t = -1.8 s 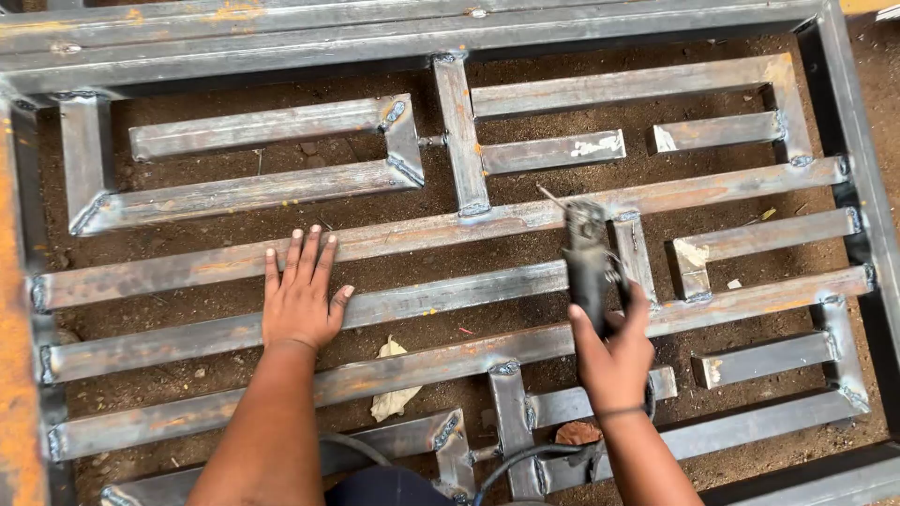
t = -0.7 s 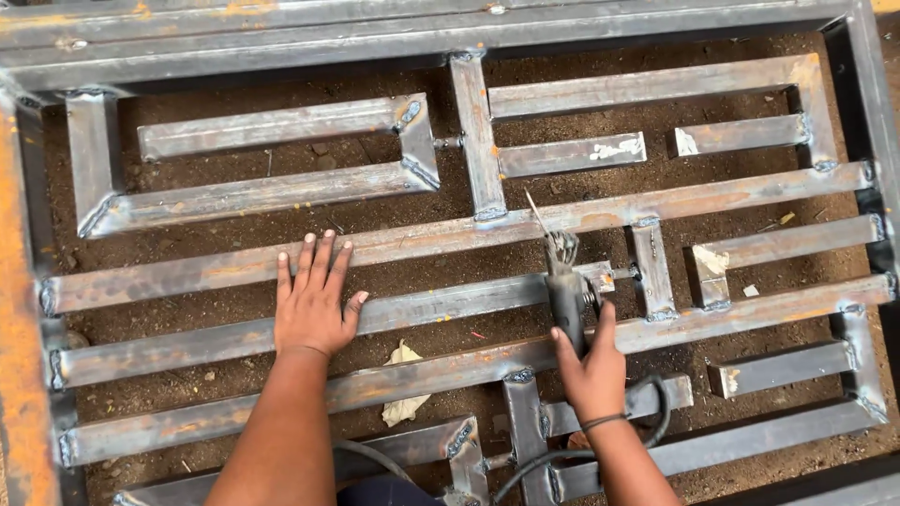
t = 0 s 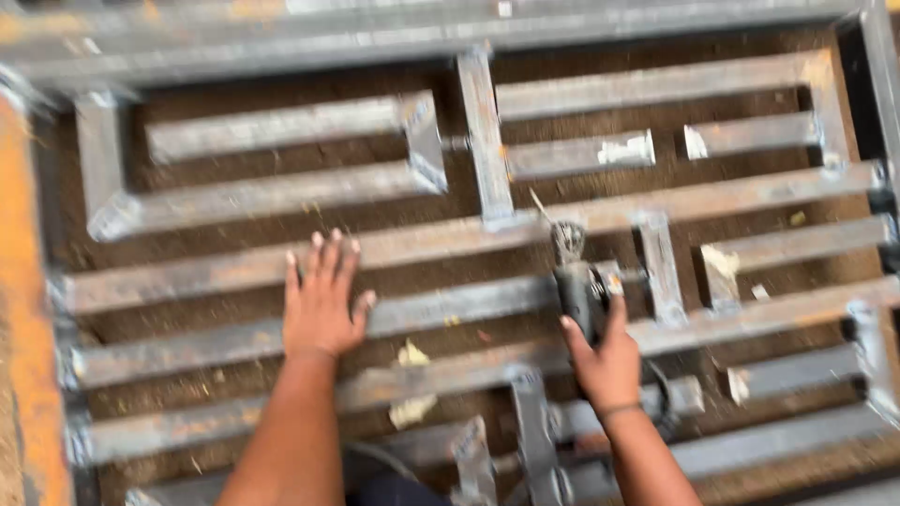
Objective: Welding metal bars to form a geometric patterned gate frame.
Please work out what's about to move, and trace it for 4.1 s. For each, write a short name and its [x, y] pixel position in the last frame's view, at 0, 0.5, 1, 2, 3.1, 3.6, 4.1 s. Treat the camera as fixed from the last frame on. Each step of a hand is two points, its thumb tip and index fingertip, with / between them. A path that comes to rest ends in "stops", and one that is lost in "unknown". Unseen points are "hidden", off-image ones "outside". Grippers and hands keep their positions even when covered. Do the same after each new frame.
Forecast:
black welding electrode holder with rod: [574, 287] [607, 274] [579, 291] [573, 258] [556, 252] stops
right hand: [570, 330]/[621, 300] [598, 311]/[650, 280] [572, 335]/[624, 309] [566, 308]/[623, 272] [551, 296]/[607, 259] stops

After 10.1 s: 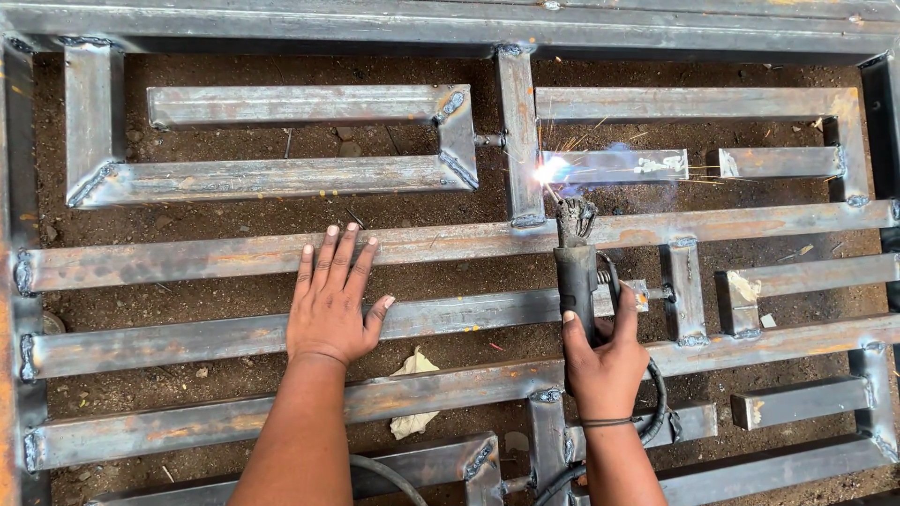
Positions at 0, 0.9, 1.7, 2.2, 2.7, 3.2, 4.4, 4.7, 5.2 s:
black welding electrode holder with rod: [575, 271] [576, 271] [579, 166] [574, 159] [579, 159] [575, 159] [570, 161] [593, 163] [584, 155]
right hand: [570, 317]/[624, 286] [571, 317]/[625, 288] [573, 207]/[627, 177] [568, 202]/[622, 168] [573, 202]/[627, 171] [571, 200]/[623, 169] [566, 200]/[618, 166] [591, 191]/[613, 173] [582, 189]/[636, 157]

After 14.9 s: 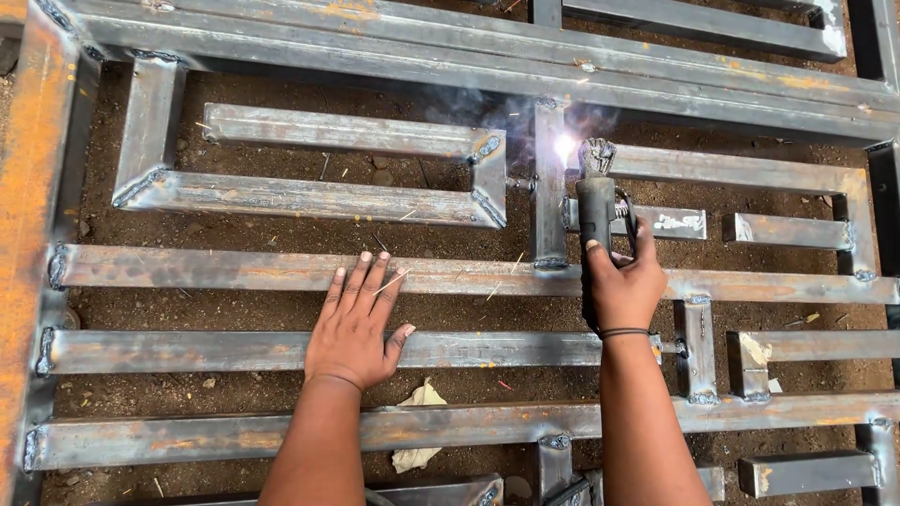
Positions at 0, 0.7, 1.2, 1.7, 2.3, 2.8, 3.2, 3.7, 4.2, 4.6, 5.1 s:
black welding electrode holder with rod: [596, 211] [591, 216] [603, 223] [617, 225] [593, 216] [593, 215] [594, 218] [607, 216] [590, 212] [617, 228] [588, 214]
right hand: [592, 244]/[635, 216] [590, 250]/[634, 227] [604, 250]/[623, 234] [619, 251]/[622, 241] [593, 250]/[632, 228] [592, 246]/[624, 225] [593, 246]/[626, 226] [610, 249]/[640, 228] [590, 246]/[632, 223] [627, 250]/[613, 244] [590, 247]/[625, 222]

